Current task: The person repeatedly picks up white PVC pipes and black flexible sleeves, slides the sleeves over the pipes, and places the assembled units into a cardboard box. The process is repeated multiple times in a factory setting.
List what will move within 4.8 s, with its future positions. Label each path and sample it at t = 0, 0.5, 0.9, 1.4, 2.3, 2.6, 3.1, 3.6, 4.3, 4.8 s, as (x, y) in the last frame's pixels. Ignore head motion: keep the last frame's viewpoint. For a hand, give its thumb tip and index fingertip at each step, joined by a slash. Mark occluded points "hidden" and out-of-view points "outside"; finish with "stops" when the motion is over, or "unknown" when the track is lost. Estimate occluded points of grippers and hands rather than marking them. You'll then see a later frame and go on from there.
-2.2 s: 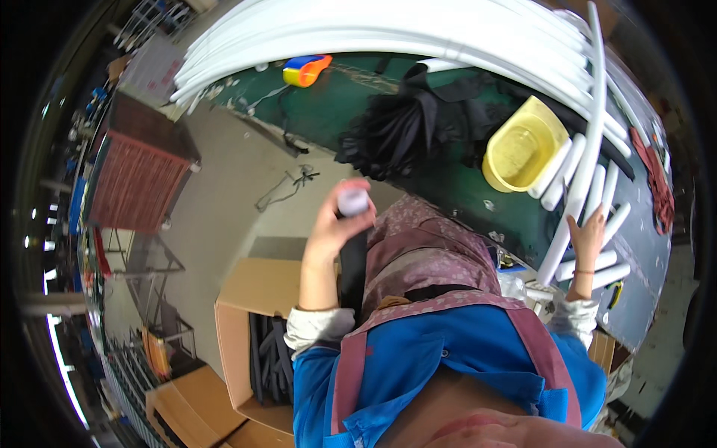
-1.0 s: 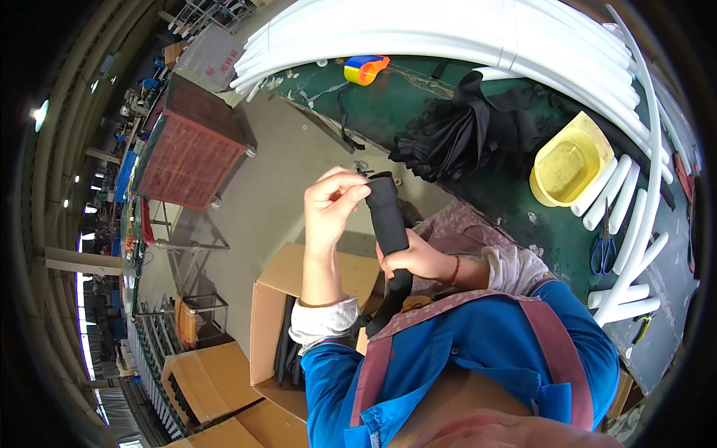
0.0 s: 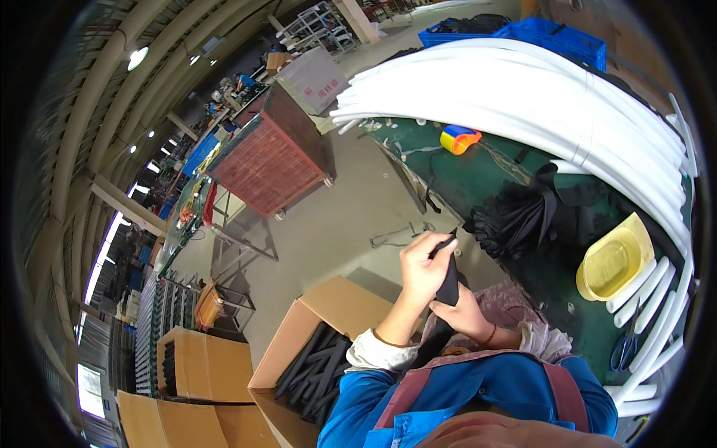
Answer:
black-sleeved foam tube: (447, 289) (445, 288) (445, 293) (444, 306) (426, 349) (442, 313) (324, 307) (377, 361) hidden hidden
black fabric sleeve: hidden hidden hidden hidden hidden hidden hidden hidden (547, 188) (558, 165)
left hand: (452, 242)/(446, 234) (433, 241)/(427, 231) (429, 261)/(430, 244) (438, 274)/(436, 267) (455, 313)/(445, 298) (479, 295)/(458, 259) (391, 315)/(388, 293) (371, 317)/(358, 303) (521, 282)/(524, 258) (510, 201)/(528, 206)
right hand: (432, 303)/(436, 287) (433, 310)/(439, 296) (433, 313)/(435, 298) (432, 321)/(437, 310) (438, 323)/(434, 302) (451, 307)/(455, 275) (428, 308)/(419, 282) (553, 268)/(555, 263) (555, 182)/(562, 186) (570, 168)/(565, 162)

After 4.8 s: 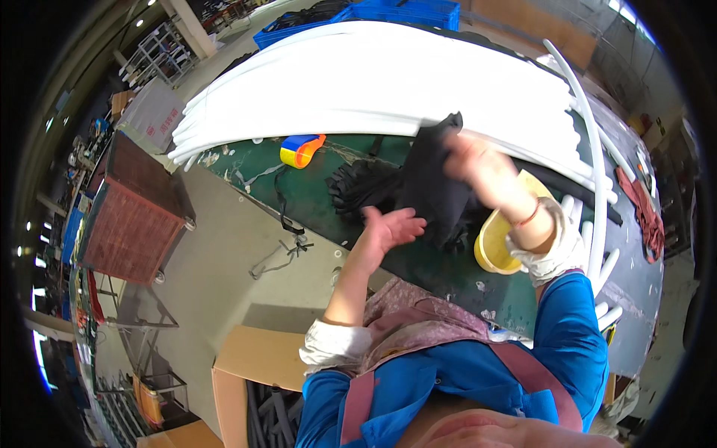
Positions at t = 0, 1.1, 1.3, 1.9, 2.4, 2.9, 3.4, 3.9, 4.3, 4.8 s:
long white foam tube: (599, 174) (599, 174) (600, 206) (614, 272) (445, 362) (417, 322) stops
black fabric sleeve: (431, 168) (418, 294) (305, 283) (263, 339) (309, 334) (358, 340) (355, 324) (355, 310) (363, 318) (354, 309)
left hand: (376, 215)/(399, 209) (338, 323)/(340, 313) (235, 309)/(248, 314) (252, 331)/(245, 324) (317, 338)/(308, 343) (353, 324)/(359, 321) (353, 322)/(360, 310) (341, 316)/(346, 308) (360, 322)/(358, 323) (343, 312)/(341, 323)
right hand: (449, 170)/(439, 161) (582, 264)/(578, 247) (568, 320)/(565, 315) (522, 287)/(533, 265) (363, 355)/(368, 358) (356, 335)/(356, 316) (355, 317)/(355, 313) (365, 309)/(362, 302) (372, 304)/(367, 303) (356, 315)/(358, 315)

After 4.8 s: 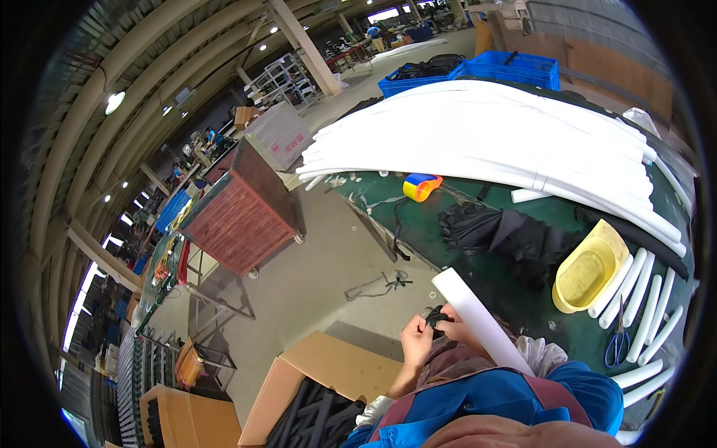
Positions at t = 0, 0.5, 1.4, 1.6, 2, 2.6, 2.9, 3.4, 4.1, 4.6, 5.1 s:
long white foam tube: (490, 333) (488, 334) (503, 332) (514, 327) (539, 321) (523, 321) (487, 329) (464, 339) (462, 347) (470, 353) (474, 350)
black fabric sleeve: (437, 321) (442, 319) (471, 325) (472, 323) (468, 311) (461, 291) (458, 282) (398, 297) (396, 296) (420, 322) (419, 305)
left hand: (426, 324)/(422, 332) (441, 323)/(437, 325) (475, 317)/(478, 311) (512, 293)/(512, 289) (566, 294)/(566, 292) (551, 260)/(550, 260) (460, 281)/(452, 277) (391, 295)/(386, 294) (401, 300)/(394, 294) (410, 301)/(405, 299) (416, 297)/(413, 296)
right hand: (438, 325)/(439, 326) (442, 321)/(443, 321) (463, 318)/(463, 315) (473, 319)/(473, 316) (497, 324)/(497, 321) (488, 305)/(488, 300) (461, 277)/(461, 275) (430, 298)/(426, 305) (417, 309)/(411, 307) (420, 311)/(417, 301) (431, 303)/(430, 293)

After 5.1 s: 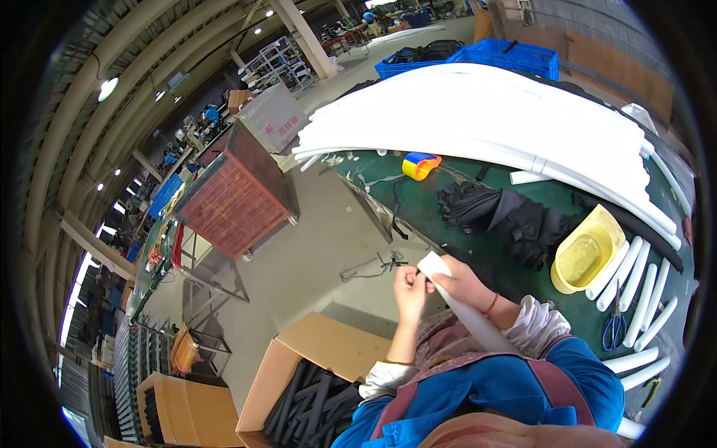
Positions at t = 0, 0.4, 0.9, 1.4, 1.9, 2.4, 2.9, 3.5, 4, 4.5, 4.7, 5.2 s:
black fabric sleeve: (422, 280) (418, 274) (402, 272) (425, 262) (438, 248) (414, 252) (418, 264) (414, 240) (399, 233) (360, 211) (382, 221) (396, 206)
left hand: (420, 272)/(417, 270) (416, 274)/(413, 273) (425, 271)/(423, 271) (442, 278)/(441, 273) (424, 276)/(445, 273) (437, 249)/(431, 241) (418, 256)/(432, 253) (444, 256)/(449, 257) (435, 252)/(437, 250) (430, 254)/(430, 251) (425, 255)/(431, 253) (448, 258)/(445, 253)
right hand: (436, 277)/(435, 268) (437, 291)/(436, 280) (438, 283)/(435, 281) (441, 287)/(444, 279) (448, 270)/(454, 267) (442, 269)/(437, 270) (443, 293)/(445, 288) (450, 293)/(455, 294) (440, 279)/(446, 276) (446, 297)/(450, 296) (442, 294)/(442, 289) (448, 289)/(450, 286)

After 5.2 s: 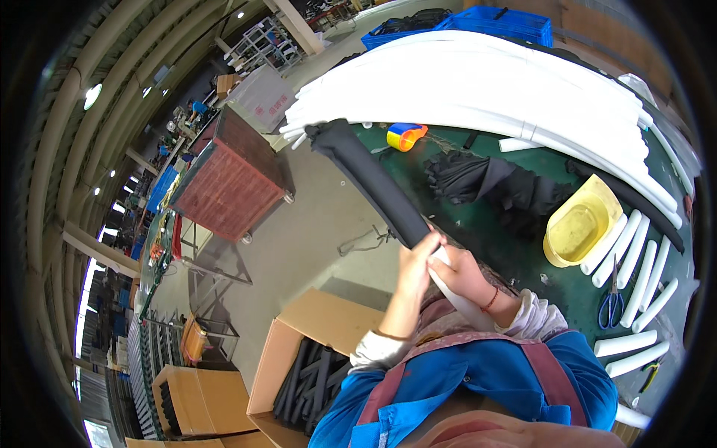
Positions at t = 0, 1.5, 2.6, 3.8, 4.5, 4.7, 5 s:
long white foam tube: (457, 298) (458, 285) (467, 314) (471, 308) (466, 315) (466, 323) (465, 324)
black fabric sleeve: (372, 181) (377, 207) (419, 248) (439, 277) (432, 290) (433, 300) (431, 310)
left hand: (429, 232)/(427, 227) (419, 233)/(425, 233) (407, 213)/(413, 217) (391, 241)/(398, 227) (371, 249)/(390, 248) (383, 261)/(400, 254) (403, 296)/(401, 280)
right hand: (431, 264)/(434, 260) (571, 214)/(574, 216) (412, 248)/(409, 234) (416, 236)/(399, 225) (404, 237)/(405, 245) (411, 256)/(414, 259) (407, 288)/(407, 277)

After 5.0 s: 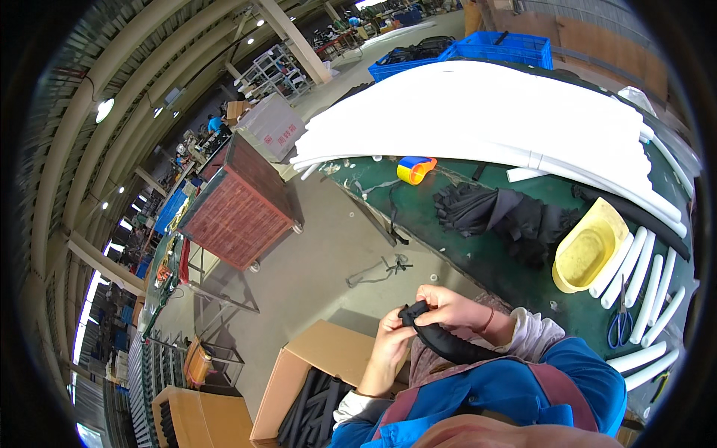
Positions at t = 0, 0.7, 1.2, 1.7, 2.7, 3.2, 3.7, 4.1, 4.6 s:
long white foam tube: (476, 354) (476, 353) (482, 346) (490, 340) (509, 354) (491, 345) (483, 354) (479, 350) (485, 350)
black fabric sleeve: (443, 342) (448, 340) (458, 328) (469, 320) (449, 305) (416, 291) (401, 297) (399, 291) (411, 289)
left hand: (415, 329)/(413, 314) (421, 322)/(410, 323) (428, 318)/(424, 306) (441, 298)/(432, 301) (401, 248)/(412, 250) (340, 242)/(368, 238) (359, 242)/(361, 245) (344, 230)/(351, 236) (356, 225)/(360, 233)
right hand: (419, 321)/(419, 311) (436, 324)/(431, 315) (442, 305)/(447, 298) (451, 288)/(447, 287) (443, 306)/(438, 315) (449, 327)/(441, 320) (442, 341)/(440, 330) (445, 336)/(444, 333) (426, 317)/(433, 332)

